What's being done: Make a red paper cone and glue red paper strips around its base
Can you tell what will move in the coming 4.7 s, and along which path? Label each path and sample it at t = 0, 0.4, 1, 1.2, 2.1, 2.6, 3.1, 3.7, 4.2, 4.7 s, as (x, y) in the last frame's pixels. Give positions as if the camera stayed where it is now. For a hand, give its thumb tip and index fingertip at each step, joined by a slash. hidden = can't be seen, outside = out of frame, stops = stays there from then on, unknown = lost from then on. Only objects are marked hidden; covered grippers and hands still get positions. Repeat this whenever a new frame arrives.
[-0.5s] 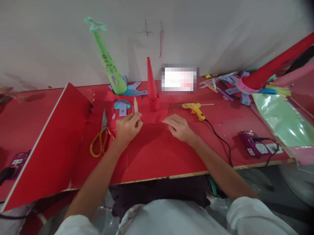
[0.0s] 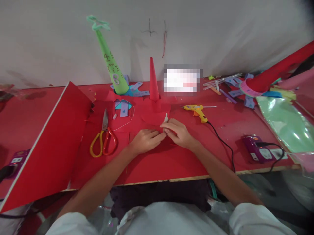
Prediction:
yellow and red handled scissors: (104, 133) (104, 133) (104, 133) (104, 133) (104, 133) (104, 133) (123, 134) (143, 136) (156, 131) (157, 132)
pale wooden pencil-like tool: (166, 119) (177, 112) (179, 115) stops
yellow hot glue gun: (197, 111) (197, 111) (194, 109) (193, 109) (208, 110) stops
red paper scrap with round cutout: (122, 134) (122, 134) (122, 134) (122, 134) (122, 134) (122, 134) (122, 134) (122, 134) (115, 131) hidden
left hand: (159, 136)/(163, 135) (152, 130)/(157, 129) (153, 131)/(158, 129) (153, 131)/(158, 129) (153, 131)/(158, 129) (122, 115)/(122, 111) unknown
right hand: (166, 128)/(159, 127) (177, 118)/(173, 115) (193, 111)/(196, 112) (192, 113)/(197, 114) (182, 117)/(190, 123) (176, 121)/(185, 128) (170, 128)/(177, 136) (155, 141)/(162, 146) (160, 136)/(167, 140) (160, 137)/(167, 140)

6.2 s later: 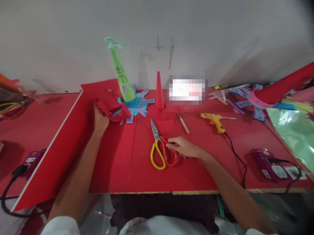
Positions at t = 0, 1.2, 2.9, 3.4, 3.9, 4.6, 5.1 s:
red paper scrap with round cutout: (111, 101) (110, 104) (110, 103) (110, 97) (111, 98) (109, 101) (101, 81)
red paper sheet with scalloped edge: (110, 131) (118, 127) (109, 115) (111, 110) (113, 110) (92, 94) (51, 71)
left hand: (108, 112)/(98, 99) (114, 120)/(107, 115) (103, 114)/(104, 115) (109, 104)/(107, 102) (111, 101)/(105, 100) (103, 96)/(99, 93) (93, 89)/(69, 67)
right hand: (165, 145)/(172, 149) (165, 145)/(174, 149) (165, 145)/(174, 149) (165, 145)/(174, 149) (165, 145)/(174, 149) (165, 145)/(173, 149) (166, 141)/(167, 138)

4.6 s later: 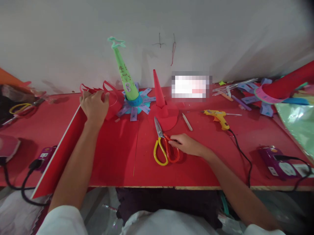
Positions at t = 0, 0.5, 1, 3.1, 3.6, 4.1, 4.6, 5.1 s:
red paper scrap with round cutout: (113, 99) (105, 80) (116, 99) (141, 130) (136, 129) (139, 131) (115, 105) (112, 104)
red paper sheet with scalloped edge: (97, 93) (60, 72) (96, 86) hidden (195, 131) (192, 131) (191, 131) (188, 134)
left hand: (108, 94)/(103, 92) (98, 88)/(75, 67) (111, 100)/(113, 87) (139, 129)/(136, 126) (133, 129)/(131, 123) (133, 132)/(131, 131) (115, 111)/(111, 112) (102, 103)/(106, 111)
right hand: (168, 141)/(176, 146) (169, 138)/(170, 135) (169, 139)/(168, 136) unknown

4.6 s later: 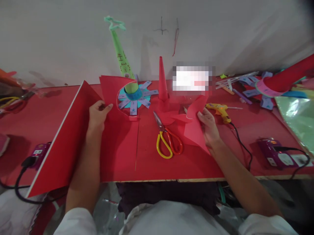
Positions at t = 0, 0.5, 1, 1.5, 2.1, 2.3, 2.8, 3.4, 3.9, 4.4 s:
red paper scrap with round cutout: (114, 98) (111, 96) (119, 109) stops
red paper sheet with scalloped edge: (194, 124) (192, 127) (174, 129) (162, 129) (165, 134) (165, 133) (163, 130) (175, 119) (161, 129) (162, 131)
left hand: (113, 104)/(109, 105) (99, 95)/(104, 104) (158, 131)/(165, 123) (151, 121)/(154, 120) (152, 131)/(156, 124) (153, 132)/(157, 126) (153, 126)/(153, 113) (154, 129)/(155, 113) (140, 119)/(135, 116) (144, 116)/(138, 122)
right hand: (196, 113)/(195, 109) (196, 113)/(193, 111) (198, 114)/(181, 120) (183, 117)/(178, 116) (183, 118)/(176, 112) (185, 119)/(178, 111) (179, 128)/(175, 122) (201, 121)/(184, 111) (178, 136)/(171, 117) (170, 133)/(168, 134)

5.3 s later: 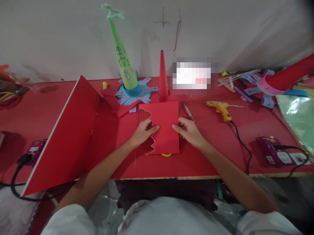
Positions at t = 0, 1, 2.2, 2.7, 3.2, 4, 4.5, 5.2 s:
yellow and red handled scissors: (167, 155) (167, 155) (167, 155) (167, 155) (167, 155) (167, 155) (163, 133) (161, 128)
red paper sheet with scalloped edge: (164, 127) (165, 127) (164, 126) (165, 126) (165, 127) (160, 120) (122, 93) (98, 87)
left hand: (161, 126)/(149, 129) (162, 126)/(148, 130) (160, 125)/(148, 127) (160, 126)/(149, 127) (161, 126)/(149, 128) (155, 121)/(143, 128) (128, 104)/(118, 114) (110, 97)/(102, 110)
right hand: (171, 125)/(178, 129) (173, 123)/(181, 129) (174, 123)/(178, 127) (173, 124)/(178, 125) (173, 124)/(178, 126) (175, 124)/(176, 125) (165, 143)/(163, 133) (170, 143)/(172, 133)

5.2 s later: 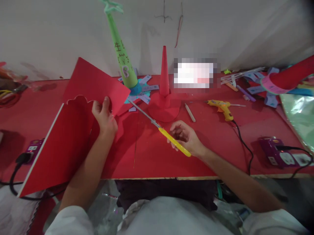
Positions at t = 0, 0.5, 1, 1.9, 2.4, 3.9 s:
yellow and red handled scissors: (160, 129) (171, 134) (175, 129) (180, 128) (182, 125) (183, 124)
red paper sheet with scalloped edge: (96, 85) (98, 39) outside (115, 1) (125, 4) (134, 14)
left hand: (108, 96)/(100, 109) (118, 74)/(105, 88) (128, 46)/(108, 62) unknown
right hand: (170, 143)/(171, 133) (168, 153)/(170, 142) (168, 145)/(170, 138) (170, 137)/(177, 133) (171, 133)/(177, 131) (171, 132)/(178, 130)

